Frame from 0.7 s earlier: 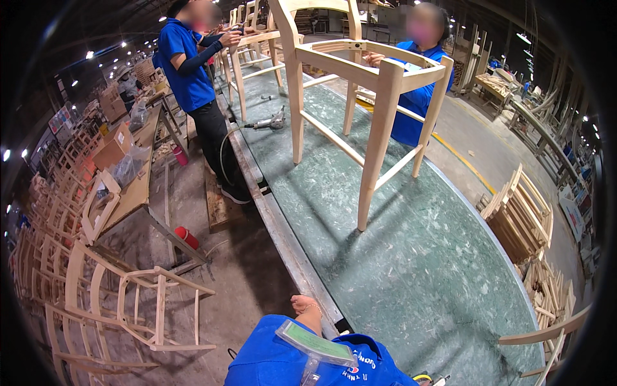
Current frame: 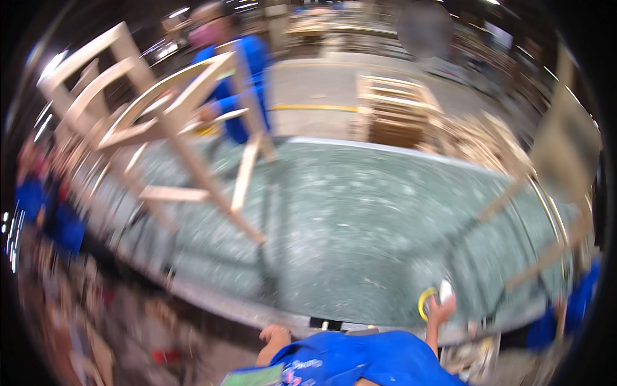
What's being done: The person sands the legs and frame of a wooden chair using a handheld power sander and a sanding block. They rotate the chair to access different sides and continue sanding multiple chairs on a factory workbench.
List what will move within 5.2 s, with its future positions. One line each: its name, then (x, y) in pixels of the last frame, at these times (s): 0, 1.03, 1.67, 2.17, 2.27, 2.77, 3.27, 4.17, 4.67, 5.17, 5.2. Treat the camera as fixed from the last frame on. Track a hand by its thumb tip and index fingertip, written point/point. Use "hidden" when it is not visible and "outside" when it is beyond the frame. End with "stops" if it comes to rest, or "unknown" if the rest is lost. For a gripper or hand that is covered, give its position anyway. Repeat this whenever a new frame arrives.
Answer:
handheld power sander with yellow pad: (437, 300) (448, 299) (448, 298) (450, 299) (449, 300) (449, 300) (449, 302) (382, 290) (383, 290) (373, 294) (371, 297)
left hand: (277, 330)/(273, 333) (339, 287)/(334, 284) (339, 283)/(334, 280) (332, 285)/(327, 282) (329, 286)/(324, 283) (314, 293)/(309, 291) (296, 313)/(292, 312) (286, 336)/(282, 335) (285, 340)/(281, 340) (255, 326)/(262, 322) (258, 328)/(265, 324)
right hand: (437, 297)/(458, 291) (440, 299)/(463, 296) (441, 298)/(463, 296) (442, 298)/(465, 297) (443, 298)/(465, 297) (443, 300)/(466, 297) (445, 301)/(468, 298) (378, 297)/(395, 277) (378, 294)/(398, 277) (371, 298)/(386, 277) (368, 301)/(383, 279)

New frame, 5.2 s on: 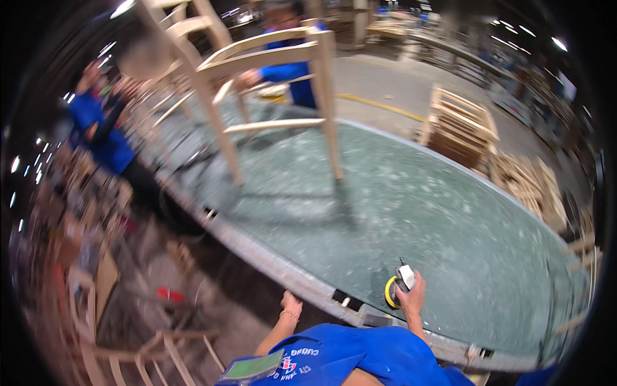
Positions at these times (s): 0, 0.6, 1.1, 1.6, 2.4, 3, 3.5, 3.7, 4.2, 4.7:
left hand: (286, 284)/(293, 283) outside outside outside (249, 382)/(259, 376) outside outside outside outside/(232, 379) (222, 385)/(225, 371)

